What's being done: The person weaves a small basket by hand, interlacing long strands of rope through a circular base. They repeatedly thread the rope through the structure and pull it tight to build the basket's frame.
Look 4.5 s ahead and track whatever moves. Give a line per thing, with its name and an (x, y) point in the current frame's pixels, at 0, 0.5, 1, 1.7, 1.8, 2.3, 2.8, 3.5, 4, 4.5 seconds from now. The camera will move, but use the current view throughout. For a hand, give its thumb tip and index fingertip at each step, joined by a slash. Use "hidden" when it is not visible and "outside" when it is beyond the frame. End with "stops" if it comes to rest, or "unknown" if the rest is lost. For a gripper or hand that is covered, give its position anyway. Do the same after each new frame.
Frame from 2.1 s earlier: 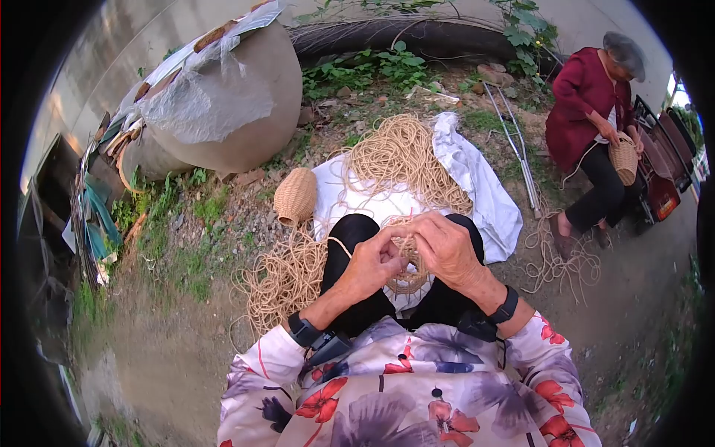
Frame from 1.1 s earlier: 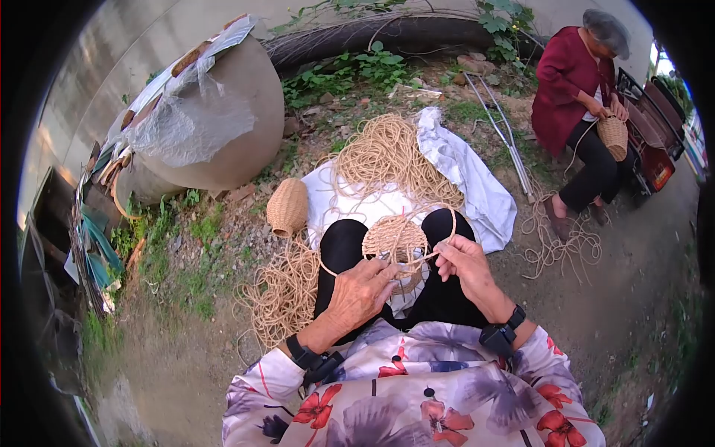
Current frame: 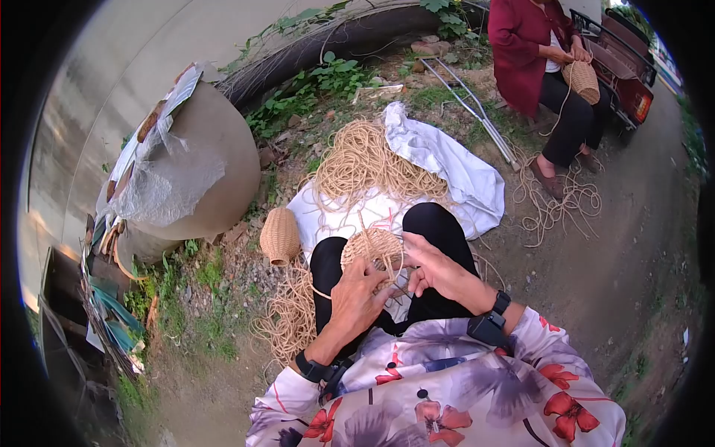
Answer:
small partly woven basket: (373, 259) (374, 257) (377, 257) (376, 252) (375, 251) (377, 261) (380, 259) (372, 263) (372, 260) (388, 258)
long tan rope strand: (393, 270) (391, 273) (393, 269) (399, 270) (400, 271) (407, 268) (338, 298) (412, 259) (464, 261) (460, 243)
left hand: (390, 292)/(386, 278) (386, 278)/(382, 268) (391, 267)/(394, 263) (401, 275)/(394, 271) (401, 273)/(395, 271) (349, 307)/(343, 293) (250, 303)/(247, 304) (343, 297)/(340, 283) (380, 295)/(377, 271) (324, 283)/(318, 270)
right hand: (409, 245)/(402, 239) (420, 234)/(400, 241) (421, 237)/(400, 241) (408, 286)/(409, 271) (399, 280)/(403, 272) (432, 262)/(428, 257) (447, 252)/(460, 258) (437, 244)/(439, 220) (505, 225)/(509, 215) (513, 233)/(518, 231)

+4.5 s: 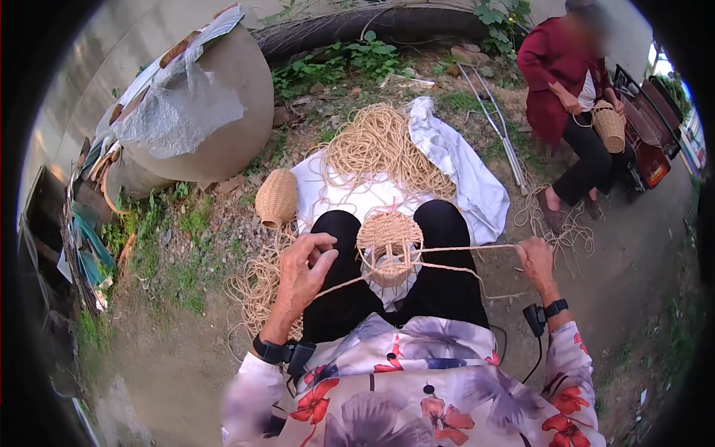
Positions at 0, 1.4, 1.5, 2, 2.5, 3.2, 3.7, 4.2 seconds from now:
small partly woven basket: (390, 246) (393, 244) (394, 244) (400, 242) (399, 240) (398, 245) (413, 245) (384, 245)
long tan rope strand: (464, 248) (451, 269) (460, 268) (429, 274) (421, 255) (436, 262) (451, 235) (449, 256)
left hand: (333, 255)/(331, 240) (361, 268)/(364, 257) (373, 270)/(377, 258) (410, 276)/(424, 255) (410, 257)/(428, 235) (412, 253)/(418, 227) (402, 234)/(408, 232) (314, 241)/(314, 236)
right hand: (517, 252)/(522, 251) (556, 262)/(560, 262) (552, 260)/(555, 254) (436, 276)/(439, 275) (421, 261)/(428, 263) (446, 254)/(450, 245) (483, 221)/(488, 224) (572, 289)/(582, 283)

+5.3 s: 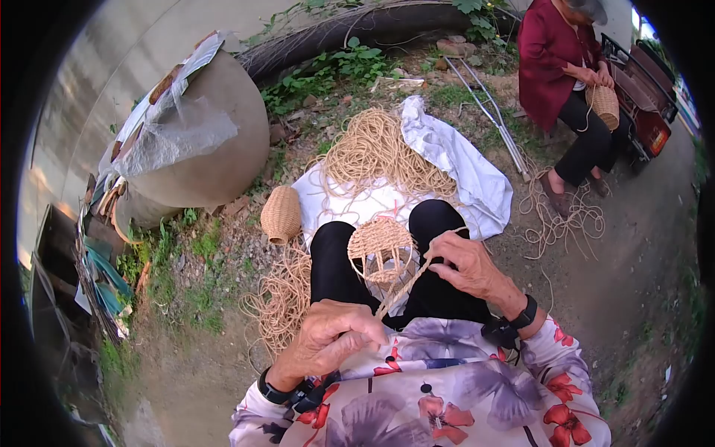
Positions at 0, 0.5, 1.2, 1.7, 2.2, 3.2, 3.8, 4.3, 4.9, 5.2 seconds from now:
long tan rope strand: (408, 285) (398, 267) (328, 260) (350, 203) (382, 270) (338, 269) (364, 278) (363, 266) (295, 286) (331, 293)
left hand: (373, 331)/(382, 333) (367, 255)/(371, 257) (286, 237)/(286, 235) (351, 201)/(348, 171) (372, 275)/(388, 238) (317, 272)/(316, 254) (350, 280)/(350, 276) (354, 277)/(346, 257) (222, 317)/(217, 314) (328, 274)/(321, 257)
right hand: (435, 271)/(430, 257) (414, 270)/(408, 265) (413, 281)/(392, 271) (398, 294)/(393, 271) (400, 293)/(390, 276) (390, 248)/(379, 238) (385, 258)/(389, 261) (382, 261)/(387, 261) (452, 247)/(451, 244) (443, 250)/(443, 248)

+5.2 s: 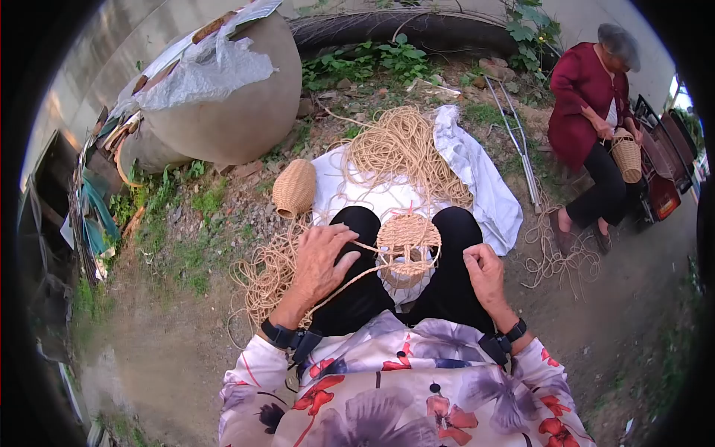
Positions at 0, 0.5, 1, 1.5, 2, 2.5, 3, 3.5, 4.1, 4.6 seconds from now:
long tan rope strand: (352, 277) (309, 263) (428, 260) (382, 272) (388, 274) (392, 264) (393, 269) (386, 263) stops
left hand: (356, 257)/(353, 238) (203, 279)/(199, 284) (380, 272)/(377, 271) (370, 278)/(368, 264) (387, 282)/(385, 273) (390, 283)/(400, 265) (386, 272)/(384, 273) (387, 271)/(380, 274) (389, 265)/(385, 273) (374, 268)/(374, 252)
right hand: (467, 257)/(468, 256) (478, 259)/(478, 259) (474, 259)/(474, 258) (416, 263)/(401, 255) (414, 264)/(408, 262) (421, 267)/(410, 265) (414, 277)/(409, 269) (422, 272)/(414, 261) (400, 267)/(405, 257) (401, 266)/(407, 258)

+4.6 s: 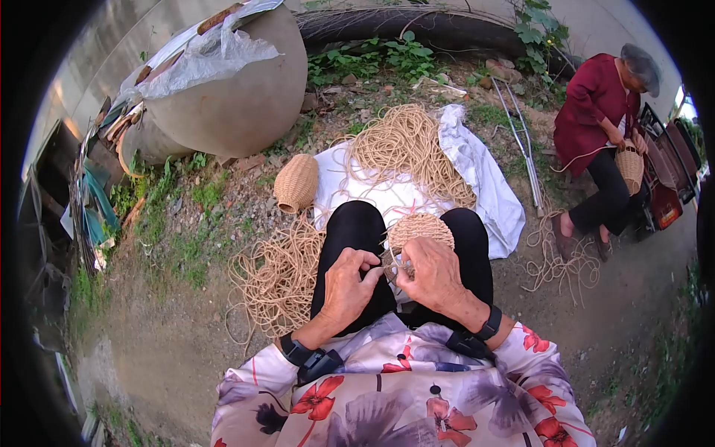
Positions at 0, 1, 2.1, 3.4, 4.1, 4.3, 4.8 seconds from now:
long tan rope strand: (387, 266) (387, 264) (385, 264) (380, 269) (441, 245) (419, 245) (416, 252)
left hand: (376, 268)/(376, 252) (405, 296)/(405, 271) (394, 274)/(391, 279) (387, 279)/(394, 273) (413, 269)/(413, 265) (410, 269)/(411, 264) (414, 256)/(409, 248)
right hand: (404, 267)/(410, 259) (433, 255)/(440, 249) (426, 270)/(429, 267) (429, 271)/(417, 269) (448, 242)/(443, 241) (425, 248)/(423, 247) (425, 262)/(425, 256)

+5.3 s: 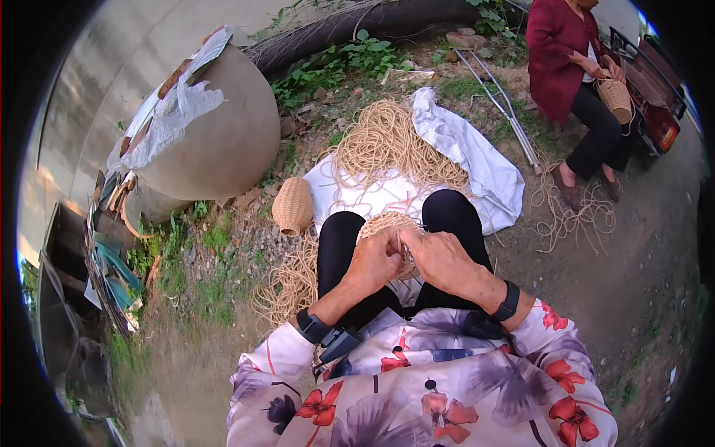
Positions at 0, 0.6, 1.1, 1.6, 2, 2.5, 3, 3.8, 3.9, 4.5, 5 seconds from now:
long tan rope strand: (399, 241) (420, 254) (446, 242) (482, 243) (434, 257) (455, 245) (464, 281) (494, 263) (492, 262) (489, 265) (482, 268)
left hand: (398, 257)/(396, 251) (390, 280)/(387, 262) (396, 282)/(396, 260) (379, 280)/(376, 260) (413, 269)/(411, 257) (412, 265)/(411, 256) (413, 271)/(409, 252) (422, 267)/(421, 255) (424, 264)/(424, 251) (410, 253)/(446, 229) (405, 250)/(440, 226)
right hand: (418, 253)/(414, 242) (448, 253)/(446, 244) (469, 222)/(475, 205) (547, 228)/(552, 229) (442, 255)/(447, 255) (476, 228)/(480, 212) (564, 251)/(567, 251) (436, 259)/(446, 258) (431, 258)/(441, 259) (433, 266)/(433, 259) (420, 265)/(423, 258)

